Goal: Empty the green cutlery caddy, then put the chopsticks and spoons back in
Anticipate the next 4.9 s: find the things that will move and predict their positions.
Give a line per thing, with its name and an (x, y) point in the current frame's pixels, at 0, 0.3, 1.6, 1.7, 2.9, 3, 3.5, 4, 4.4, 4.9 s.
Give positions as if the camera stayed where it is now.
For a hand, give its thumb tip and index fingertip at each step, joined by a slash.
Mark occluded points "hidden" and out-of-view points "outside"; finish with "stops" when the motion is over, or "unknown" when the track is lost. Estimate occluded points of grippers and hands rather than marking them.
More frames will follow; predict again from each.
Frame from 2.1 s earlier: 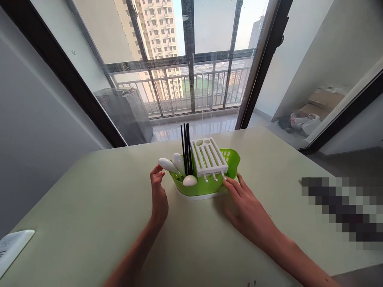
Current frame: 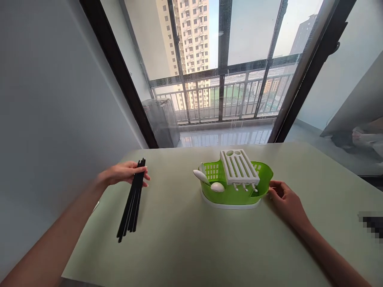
bunch of black chopsticks: (132, 201) (125, 213) hidden hidden (105, 243) stops
bunch of white soup spoons: (208, 181) (208, 181) (208, 181) (208, 181) (208, 181) (213, 185) (216, 183) (208, 176) (162, 147) (146, 201)
left hand: (151, 169)/(147, 172) (148, 184)/(141, 188) unknown

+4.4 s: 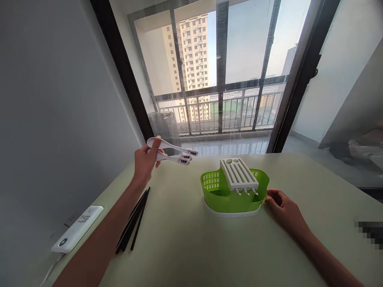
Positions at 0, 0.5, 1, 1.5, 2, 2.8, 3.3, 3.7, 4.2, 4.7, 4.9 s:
green cutlery caddy: (235, 190) (235, 190) (235, 190) (235, 190) (235, 190) (235, 190) (235, 190) (235, 187) (186, 171) (161, 168) (160, 168)
bunch of white soup spoons: (171, 152) (155, 203) (155, 214) stops
left hand: (161, 140)/(162, 153) (163, 189)/(153, 195) (165, 199)/(155, 203) (166, 200)/(156, 203) (166, 194)/(160, 199) (164, 188)/(163, 189) (213, 184)/(213, 172) (267, 204)/(258, 177) (186, 166)/(191, 160) (150, 162)/(156, 155) (156, 165)/(162, 157)

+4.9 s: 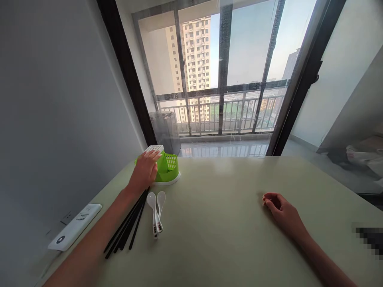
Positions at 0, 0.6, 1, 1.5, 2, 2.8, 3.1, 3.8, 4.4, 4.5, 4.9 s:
left hand: (157, 165)/(163, 157) (215, 217)/(220, 217) (214, 224)/(221, 224) (214, 225)/(221, 225) (214, 225)/(221, 225) (214, 224)/(221, 224) (214, 224)/(221, 224) (205, 245)/(212, 238) (131, 230)/(116, 220) (131, 229)/(113, 220) (134, 228)/(118, 217)

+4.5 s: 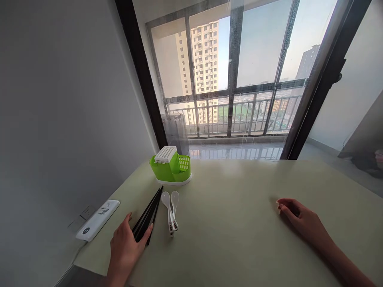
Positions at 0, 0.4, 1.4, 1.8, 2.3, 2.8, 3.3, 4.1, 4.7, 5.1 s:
bunch of black chopsticks: (148, 218) (149, 216) (149, 215) (150, 210) (144, 206) (201, 212) (215, 216) (218, 219) (221, 223) (221, 223)
bunch of white soup spoons: (171, 210) (171, 210) (171, 210) (171, 210) (171, 210) (171, 210) (171, 210) (171, 210) (171, 210) (189, 208)
left hand: (149, 224)/(131, 214) (151, 223)/(136, 212) (147, 220)/(143, 218) (144, 219)/(145, 219) (143, 211)/(145, 215) (197, 220)/(193, 221) (209, 226)/(209, 223) (209, 230)/(208, 217) (173, 208)/(162, 200) unknown

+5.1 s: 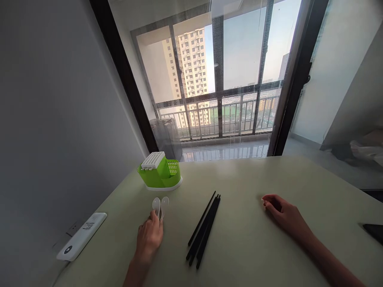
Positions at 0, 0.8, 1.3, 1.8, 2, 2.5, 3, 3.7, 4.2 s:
green cutlery caddy: (160, 173) (160, 173) (160, 173) (160, 173) (160, 173) (160, 173) (173, 171) (222, 172) (222, 172)
bunch of white soup spoons: (177, 214) (209, 208) (237, 220) (239, 220) (238, 220) (238, 225) stops

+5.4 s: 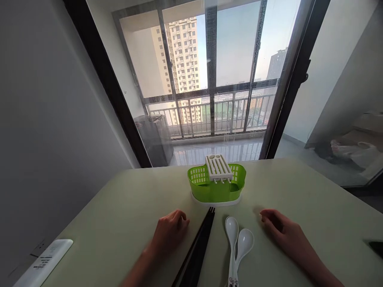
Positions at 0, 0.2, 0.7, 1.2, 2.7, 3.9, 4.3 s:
pair of black chopsticks: hidden hidden hidden (195, 240) (188, 218) (196, 229) (197, 230)
left hand: (184, 220)/(184, 223) (188, 227)/(186, 231) (197, 241)/(189, 240) (198, 247)/(188, 241) (177, 220)/(176, 221) (196, 237)/(196, 242) (200, 247)/(200, 247)
right hand: (263, 219)/(261, 217) (263, 218)/(261, 218) (263, 218)/(262, 218) (264, 219)/(263, 219) (265, 220)/(264, 218) (189, 216)/(198, 234) (190, 223)/(199, 240)

